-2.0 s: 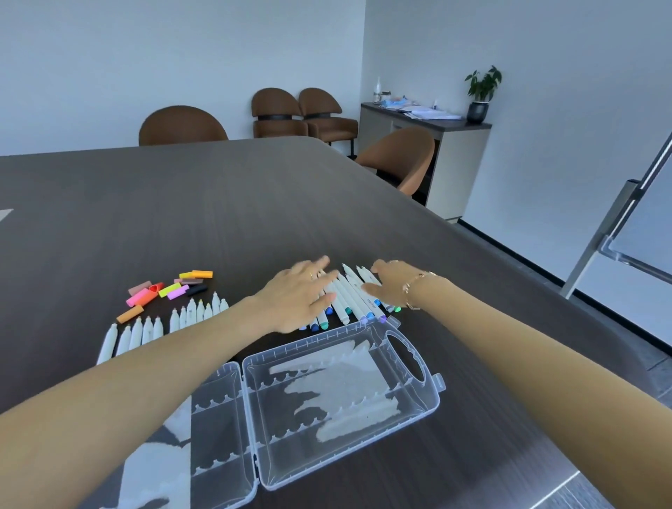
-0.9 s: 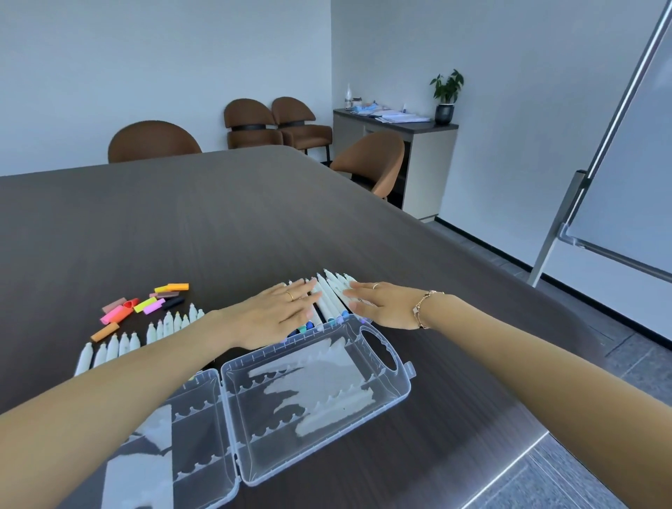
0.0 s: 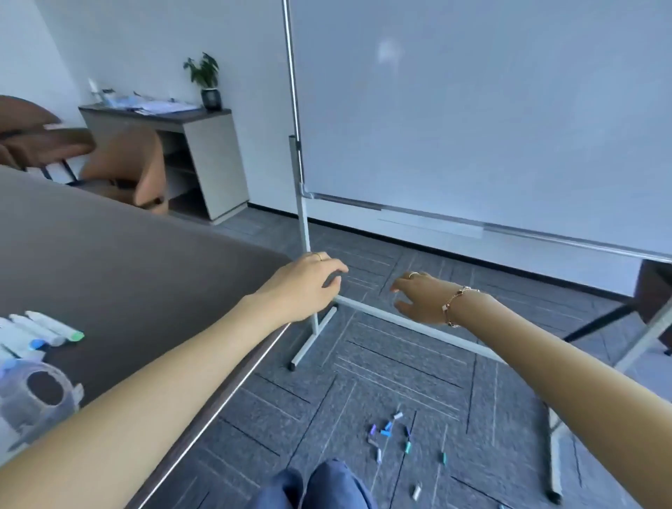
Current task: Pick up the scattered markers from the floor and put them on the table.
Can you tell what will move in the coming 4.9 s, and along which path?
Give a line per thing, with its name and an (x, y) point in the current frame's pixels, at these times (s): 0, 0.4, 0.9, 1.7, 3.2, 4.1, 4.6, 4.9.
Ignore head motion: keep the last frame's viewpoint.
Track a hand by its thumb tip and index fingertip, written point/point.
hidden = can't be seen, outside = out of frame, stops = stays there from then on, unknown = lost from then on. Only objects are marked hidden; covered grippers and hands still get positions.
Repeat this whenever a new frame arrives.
green cap: hidden (319, 473) (319, 473) (334, 460) hidden hidden hidden hidden
left hand: (340, 270)/(350, 264) (378, 344)/(382, 338) (335, 415)/(339, 413) (334, 460)/(335, 458) (367, 417)/(366, 418) (366, 421)/(362, 421) (383, 423)/(378, 420) (384, 430)/(381, 426)
right hand: (393, 299)/(389, 286) (410, 379)/(408, 370) (394, 440)/(392, 438) (372, 447)/(372, 440) (415, 465)/(419, 479) (471, 476)/(477, 483) (436, 445)/(445, 445) (439, 460)/(441, 449)

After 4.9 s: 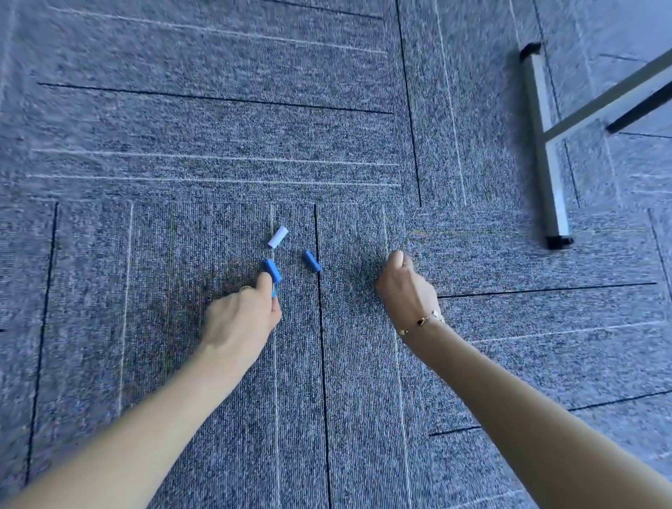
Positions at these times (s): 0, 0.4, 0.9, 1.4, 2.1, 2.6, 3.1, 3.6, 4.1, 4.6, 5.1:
royal blue cap: (272, 270) (272, 270) (259, 284) (208, 327) hidden hidden hidden hidden hidden hidden hidden
left hand: (275, 289)/(264, 281) (258, 262)/(246, 281) (270, 283)/(250, 300) (213, 333)/(198, 355) unknown
right hand: (398, 284)/(393, 260) (310, 258)/(316, 244) (302, 233)/(278, 209) (289, 264)/(270, 233) (373, 243)/(321, 212) unknown

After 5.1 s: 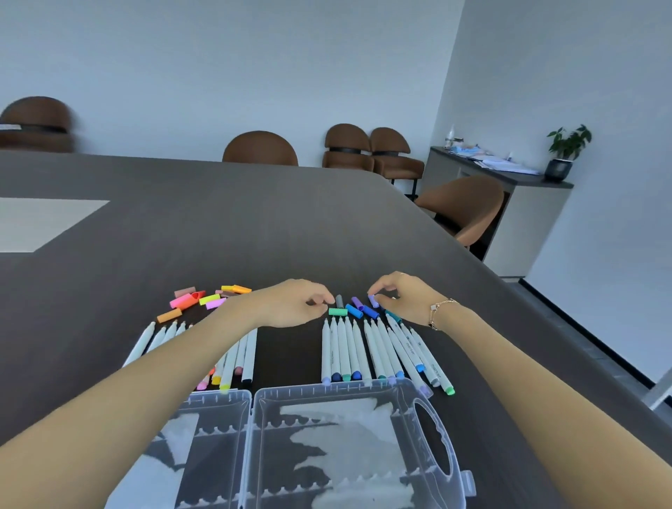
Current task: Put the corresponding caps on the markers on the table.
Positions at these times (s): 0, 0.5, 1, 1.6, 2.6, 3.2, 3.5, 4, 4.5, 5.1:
white marker with dark brown end: (140, 344) (140, 344) (140, 344) (133, 356) (126, 340) (135, 328) (142, 327) (149, 308) (107, 339) (107, 368)
dark brown cap: (231, 296) (231, 296) hidden hidden (214, 284) (203, 292) (192, 298) (192, 296) (118, 323) (132, 323)
left hand: (325, 303)/(337, 299) (167, 336)/(189, 332) (136, 333)/(113, 350) (145, 342)/(132, 359) (138, 323)/(138, 334) (150, 318)/(146, 326) (156, 318)/(154, 324) (153, 303)/(163, 295) (121, 332)/(106, 334) (154, 347)/(133, 354)
right hand: (379, 293)/(367, 295) (290, 317)/(279, 322) (230, 309)/(222, 309) (234, 289)/(238, 293) (209, 284)/(207, 280) (203, 287)/(194, 297) (190, 293)/(179, 301) (189, 297)/(179, 289) (199, 274)/(188, 261) (204, 282)/(196, 283)

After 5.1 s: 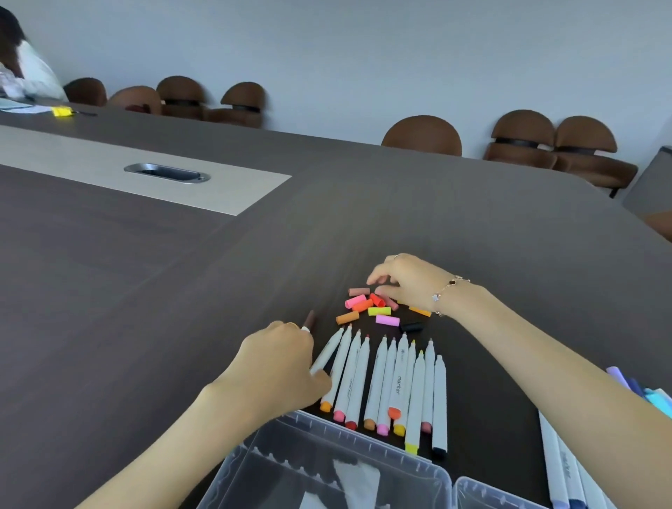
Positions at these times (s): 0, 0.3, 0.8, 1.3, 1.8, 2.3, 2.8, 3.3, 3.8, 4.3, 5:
white marker with light brown end: (326, 354) (311, 338) (309, 339) (314, 341) (312, 343) (324, 352) (299, 399) stops
white marker with orange end: (338, 368) (338, 368) (338, 368) (338, 368) (338, 368) (338, 368) (338, 368) (337, 369) (325, 343) (324, 359) (325, 349)
light brown cap: (359, 291) (353, 291) (364, 288) (353, 306) (342, 320) (345, 306) hidden hidden hidden (323, 329) hidden
orange cap: (420, 311) (420, 311) (420, 311) (420, 311) (420, 311) (420, 311) (420, 311) (419, 309) (387, 298) (360, 311) (345, 315)
left hand: (330, 356)/(310, 358) (315, 347)/(298, 350) (306, 347)/(292, 352) (311, 351)/(299, 349) (311, 336)/(309, 347) (335, 348)/(324, 357) (354, 347)/(341, 357) (347, 344)/(322, 361) (337, 338)/(308, 356) (335, 356)/(313, 378) (337, 338)/(320, 358)
right hand: (379, 286)/(368, 283) (356, 286)/(355, 290) (368, 284)/(369, 288) (354, 307)/(348, 305) (347, 312)/(341, 318) (374, 299)/(362, 291) (407, 289)/(402, 297) (424, 310)/(421, 305) (382, 301)/(371, 297) (369, 311)/(368, 309) (349, 311)/(333, 305)

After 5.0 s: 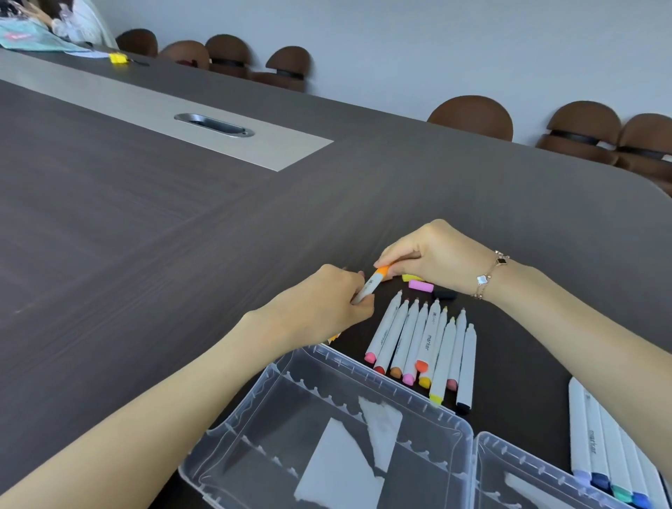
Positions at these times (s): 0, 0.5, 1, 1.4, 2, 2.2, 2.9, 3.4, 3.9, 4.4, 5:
white marker with orange end: (360, 298) (366, 303) (340, 342) stops
white marker with pink end: (384, 326) (384, 326) (384, 324) (377, 302) (374, 303) (375, 302) (378, 308) (375, 302) (350, 295) hidden hidden
orange cap: (382, 271) (386, 277) (392, 291) stops
hot pink cap: (394, 265) (394, 265) (390, 265) (408, 249) (417, 263) (405, 270) (402, 267) (396, 268) (374, 260) (354, 272) (354, 272)
left hand: (373, 291)/(354, 307) (378, 296)/(347, 300) (392, 315)/(366, 318) (386, 311)/(356, 315) (384, 308)/(354, 318) (383, 311)/(353, 320) (388, 309)/(360, 322) (385, 295)/(357, 317) (367, 285)/(334, 298) (411, 320)/(376, 323) (398, 311)/(374, 307)
right hand: (387, 268)/(371, 261) (439, 269)/(428, 268) (390, 258)/(385, 259) (403, 251)/(396, 245) (415, 266)/(412, 262) (400, 276)/(397, 271) (401, 258)/(391, 256) (391, 252)/(393, 262) (416, 237)/(412, 247) (432, 260)/(425, 260) (404, 258)/(414, 268)

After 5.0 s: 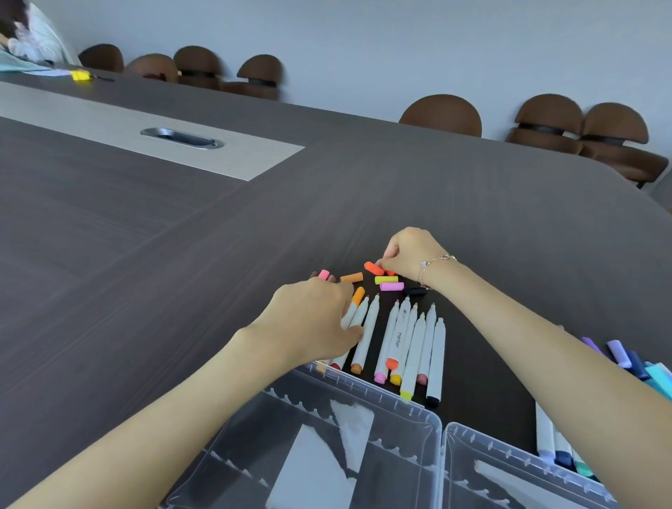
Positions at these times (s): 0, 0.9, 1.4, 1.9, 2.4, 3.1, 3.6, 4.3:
white marker with red end: (352, 331) (348, 319) (330, 301) hidden hidden hidden hidden hidden
white marker with ochre end: (366, 334) (366, 334) (366, 334) (366, 334) (356, 318) (351, 310) (327, 314) hidden
white marker with neon orange end: (399, 333) (399, 333) (399, 333) (399, 333) (399, 333) (399, 333) (399, 333) (385, 311)
red cap: (388, 271) (372, 282) (349, 267) (343, 276) (336, 284) stops
ochre cap: (352, 277) (352, 277) (352, 277) (352, 277) (352, 271) (369, 278) (347, 282) (345, 283)
left hand: (366, 312)/(342, 310) (359, 308)/(338, 320) (345, 289)/(318, 303) (375, 304)/(342, 316) (363, 318)/(335, 333) (361, 301)/(344, 317) (346, 292)/(310, 309) (387, 311)/(359, 328)
right hand: (375, 259)/(385, 267) (370, 269)/(362, 272) (353, 249)/(345, 263) (387, 265)/(371, 258) (357, 266)/(356, 265) (367, 264)/(366, 274) (395, 244)/(390, 254) (371, 267)/(362, 267)

